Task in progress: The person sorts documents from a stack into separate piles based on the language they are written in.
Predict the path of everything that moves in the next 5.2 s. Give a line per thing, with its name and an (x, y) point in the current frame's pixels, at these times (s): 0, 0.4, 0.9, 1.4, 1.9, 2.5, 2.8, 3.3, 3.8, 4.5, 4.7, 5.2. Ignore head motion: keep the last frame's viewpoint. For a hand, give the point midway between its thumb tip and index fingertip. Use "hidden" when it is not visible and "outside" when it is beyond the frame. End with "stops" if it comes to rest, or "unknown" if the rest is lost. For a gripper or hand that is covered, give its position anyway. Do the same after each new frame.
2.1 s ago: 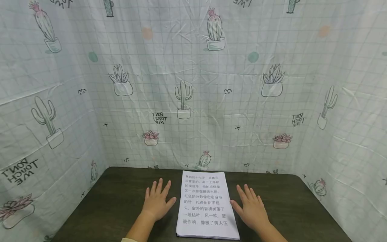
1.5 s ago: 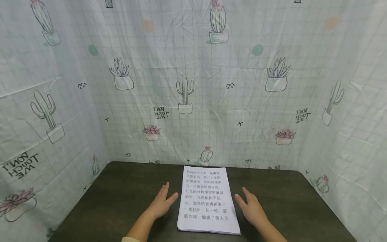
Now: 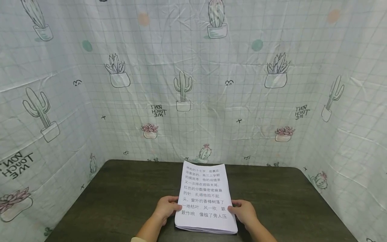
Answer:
sheet with large Chinese text: (205, 194) (204, 190) (205, 183) (219, 174) (239, 180) (256, 182) (264, 181) (267, 187) (268, 197) stops
left hand: (188, 202) (187, 200) (188, 195) (198, 185) (218, 191) (236, 192) (245, 191) (250, 195) (252, 202) (254, 205) (255, 205) (245, 196)
right hand: (236, 204) (235, 202) (237, 197) (253, 188) (277, 194) (295, 197) (304, 196) (307, 200) (307, 206) unknown

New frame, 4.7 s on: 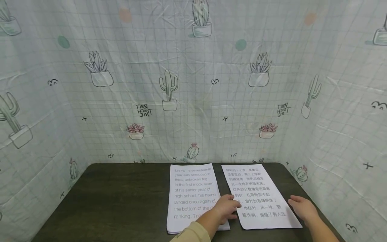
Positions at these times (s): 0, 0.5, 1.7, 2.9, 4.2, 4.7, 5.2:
sheet with English text: (195, 194) (195, 194) (195, 194) (195, 194) (195, 188) (192, 180) (176, 177)
left hand: (244, 200) (234, 192) (170, 184) (178, 202) (178, 194) (173, 186) (156, 187)
right hand: (296, 197) (279, 188) (234, 186) (228, 205) (228, 197) (224, 193) (210, 188)

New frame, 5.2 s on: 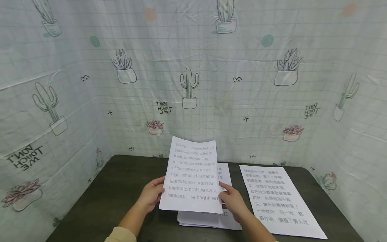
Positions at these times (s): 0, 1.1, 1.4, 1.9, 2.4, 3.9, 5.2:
sheet with English text: (193, 174) (153, 176) (149, 178) (147, 184) stops
left hand: (173, 182) (132, 184) (128, 186) (126, 187) (125, 188) (166, 180) (187, 193)
right hand: (226, 188) (184, 188) (178, 190) (174, 193) (171, 196) (195, 187) (243, 196)

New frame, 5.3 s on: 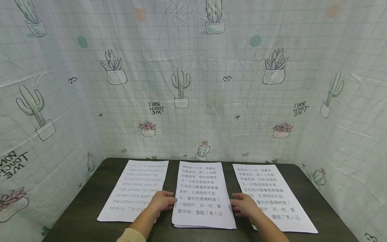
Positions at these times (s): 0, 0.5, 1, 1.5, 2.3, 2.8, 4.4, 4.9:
sheet with large Chinese text: (202, 192) (203, 192) (202, 192) (203, 190) (207, 177) (222, 176) (267, 190) (267, 196)
left hand: (182, 196) (184, 201) (184, 202) (185, 198) (188, 191) (202, 187) (251, 202) (255, 208)
right hand: (237, 197) (236, 206) (236, 207) (235, 206) (242, 196) (259, 194) unknown

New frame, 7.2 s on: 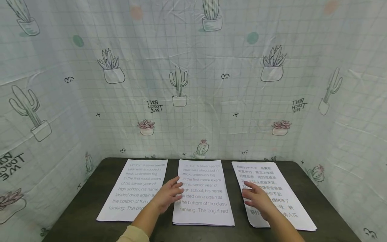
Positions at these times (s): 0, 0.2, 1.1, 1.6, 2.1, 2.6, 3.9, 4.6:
sheet with English text: (202, 190) (202, 190) (202, 190) (202, 190) (202, 189) (202, 189) (171, 175) (147, 176)
left hand: (188, 183) (183, 186) (185, 200) (185, 200) (184, 198) (185, 196) (149, 192) (125, 193)
right hand: (249, 186) (243, 188) (235, 203) (234, 203) (233, 202) (234, 202) (205, 189) (181, 188)

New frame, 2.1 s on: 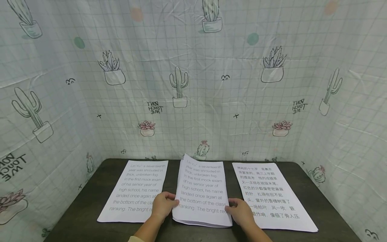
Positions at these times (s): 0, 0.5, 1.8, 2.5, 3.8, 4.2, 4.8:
sheet with English text: (202, 190) (203, 190) (171, 176) (148, 177) (140, 190) stops
left hand: (184, 199) (186, 197) (150, 192) (125, 193) (115, 198) (116, 194) (137, 182)
right hand: (233, 203) (234, 203) (205, 190) (181, 189) (167, 200) (166, 200) (174, 190)

